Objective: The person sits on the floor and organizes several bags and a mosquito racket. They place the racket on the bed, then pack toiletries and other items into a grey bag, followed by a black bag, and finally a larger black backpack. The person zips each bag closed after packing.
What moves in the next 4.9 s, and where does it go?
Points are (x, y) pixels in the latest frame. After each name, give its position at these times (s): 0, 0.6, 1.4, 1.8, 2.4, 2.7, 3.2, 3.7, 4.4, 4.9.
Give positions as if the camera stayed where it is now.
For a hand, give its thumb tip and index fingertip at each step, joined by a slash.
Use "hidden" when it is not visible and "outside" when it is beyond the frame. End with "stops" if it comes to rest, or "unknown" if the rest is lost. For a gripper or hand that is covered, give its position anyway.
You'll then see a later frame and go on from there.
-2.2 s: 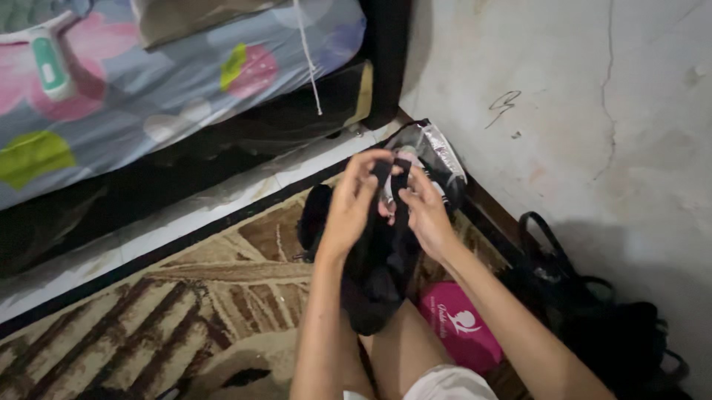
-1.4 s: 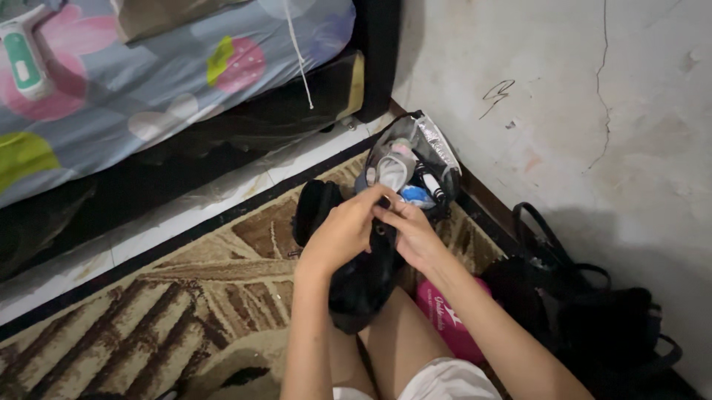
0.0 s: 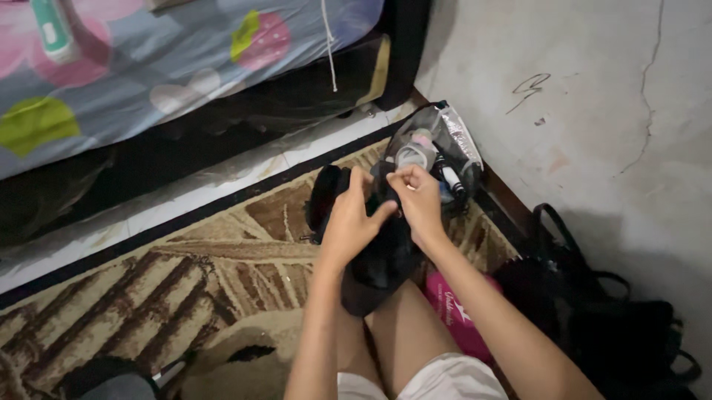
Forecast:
black pouch with white lettering: (380, 253) (377, 261) (371, 255) (366, 257) (352, 254) (356, 275) (382, 263) (389, 266) (477, 157) (449, 170)
grey insulated bag: (434, 164) (434, 164) (434, 164) (434, 164) (434, 164) (434, 164) (434, 164) (434, 164) (434, 164) (447, 156)
left hand: (389, 201)/(368, 188) (382, 210)/(369, 191) (361, 200)/(366, 201) (359, 199)/(362, 202) (322, 183)/(322, 183) (311, 198)/(307, 204) (353, 228)/(358, 215) (419, 273)/(406, 243) (379, 209)/(374, 202) (422, 182)/(418, 185)
right hand: (392, 175)/(394, 177) (383, 193)/(377, 191) (373, 217)/(376, 196) (378, 212)/(371, 199) (382, 256)/(372, 252) (397, 300)/(388, 299) (424, 234)/(416, 227) (413, 231)/(405, 234) (504, 134)/(516, 140) (463, 154)/(469, 141)

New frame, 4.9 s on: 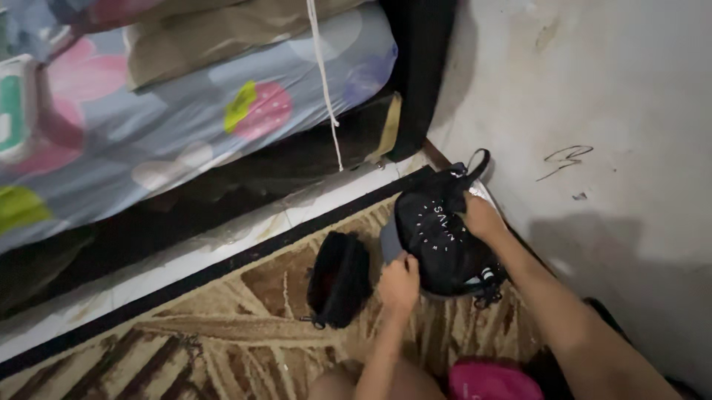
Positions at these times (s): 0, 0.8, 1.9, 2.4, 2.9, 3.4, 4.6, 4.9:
black pouch with white lettering: (443, 231) (442, 229) (430, 225) (433, 220) (440, 215) (433, 199) (420, 203) (416, 204)
grey insulated bag: (436, 239) (440, 231) (441, 223) (430, 207) (445, 209) (435, 203) (426, 206) (430, 192)
left hand: (412, 257)/(408, 257) (451, 252)/(451, 196) (447, 248)/(437, 192) (453, 242)/(442, 181) (489, 286)/(507, 279) (488, 247)/(503, 231) (480, 280)/(482, 264) (443, 263)/(450, 245)
right hand: (456, 214)/(462, 200) (456, 215)/(456, 200) (496, 221)/(531, 201) (496, 231)/(500, 216) (525, 217)/(531, 212) (516, 214)/(524, 217) (460, 253)/(435, 236) (473, 234)/(464, 214)

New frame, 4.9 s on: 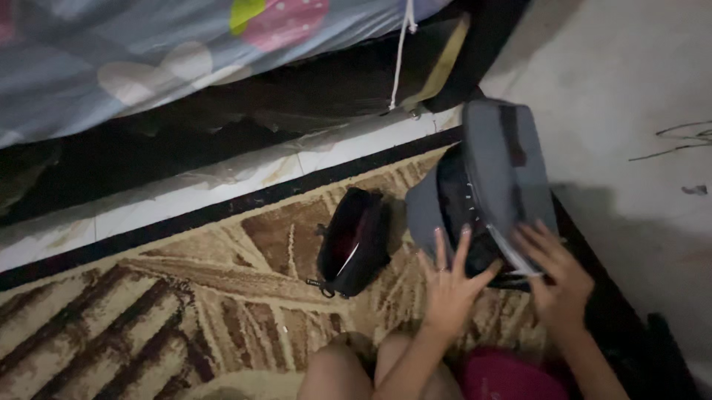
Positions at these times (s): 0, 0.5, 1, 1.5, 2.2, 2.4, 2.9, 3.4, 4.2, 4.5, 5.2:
grey insulated bag: (484, 198) (470, 198) (454, 214) (443, 203) (423, 198) (428, 199) (436, 211) (437, 210) (442, 214) (449, 214) (476, 192)
left hand: (480, 284)/(494, 263) (445, 225)/(444, 206) (427, 259)/(423, 232) (504, 248)/(518, 235) (495, 230)/(491, 230) (495, 234)/(495, 232) (501, 243)/(501, 231) (502, 241)/(502, 232) (509, 249)/(512, 240) (514, 251)/(516, 250) (565, 241)/(573, 240)
right hand: (530, 257)/(524, 231) (491, 264)/(469, 237) (542, 258)/(536, 244) (514, 255)/(516, 242) (508, 248)/(513, 239) (513, 249)/(517, 243) (526, 246)/(524, 245) (516, 259)/(517, 238) (538, 259)/(533, 251) (534, 274)/(536, 270) (573, 248)/(558, 265)

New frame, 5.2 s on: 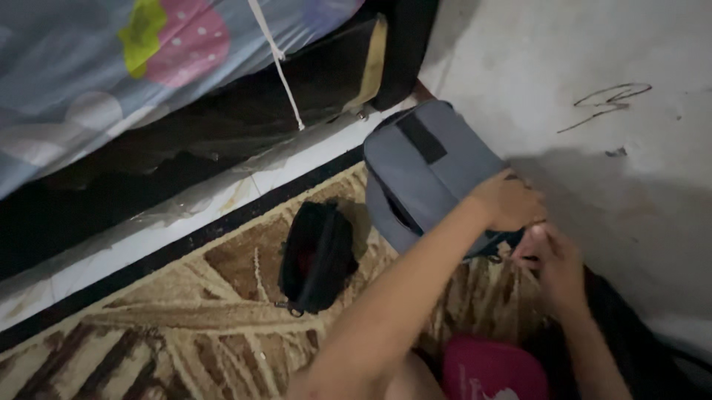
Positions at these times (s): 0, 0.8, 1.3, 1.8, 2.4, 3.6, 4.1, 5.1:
grey insulated bag: (439, 178) (418, 180) (436, 181) (446, 186) (473, 213) (470, 214) (460, 228) (439, 117)
left hand: (531, 221)/(539, 218) (508, 217)/(527, 215) (356, 192)/(346, 175) (378, 204)/(380, 190) (457, 267)/(455, 257) (436, 127)/(450, 117) (355, 288)/(354, 277) (421, 164)/(385, 144)
right hand: (537, 230)/(524, 247) (403, 263)/(406, 258) (367, 205)/(374, 213) (395, 220)/(406, 216) (479, 280)/(487, 274) (444, 285)/(446, 275) (448, 235)/(477, 203) (436, 89)/(468, 60)

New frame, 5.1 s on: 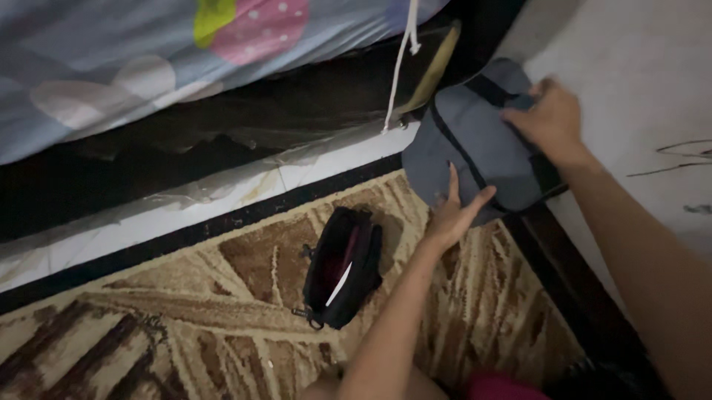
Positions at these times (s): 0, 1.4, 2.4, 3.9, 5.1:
grey insulated bag: (487, 142) (501, 184) stops
small black zippered bag: (343, 267) (454, 314) (491, 350) (472, 361) (429, 339)
left hand: (490, 189)/(444, 164) (463, 329)/(450, 321) (465, 326)/(443, 313) (407, 388)/(401, 356) (397, 297)/(366, 287)
right hand: (503, 118)/(535, 94) (465, 364)/(475, 338) outside (511, 318)/(509, 339) (496, 340)/(490, 328)

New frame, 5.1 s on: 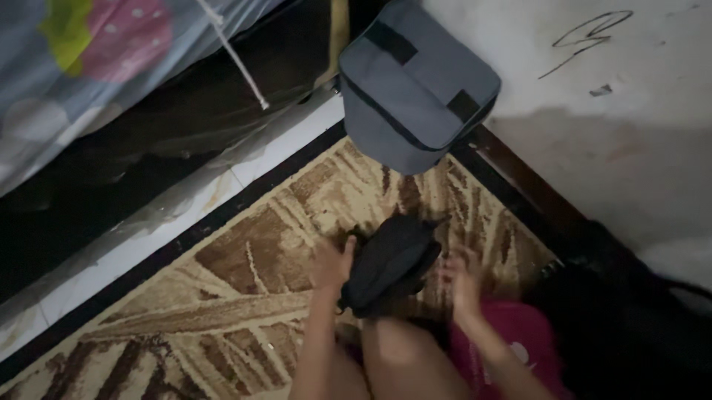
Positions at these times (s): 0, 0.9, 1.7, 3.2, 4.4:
small black zippered bag: (389, 264) (382, 244) (387, 232) (371, 227) (360, 179)
left hand: (356, 232)/(328, 231) (326, 249)/(323, 240) (369, 284)/(357, 290) (360, 182)/(353, 187) (344, 200)/(343, 183)
right hand: (452, 253)/(451, 244) (359, 298)/(344, 290) (364, 265)/(369, 261) (395, 210)/(405, 204) (375, 178)/(373, 175)

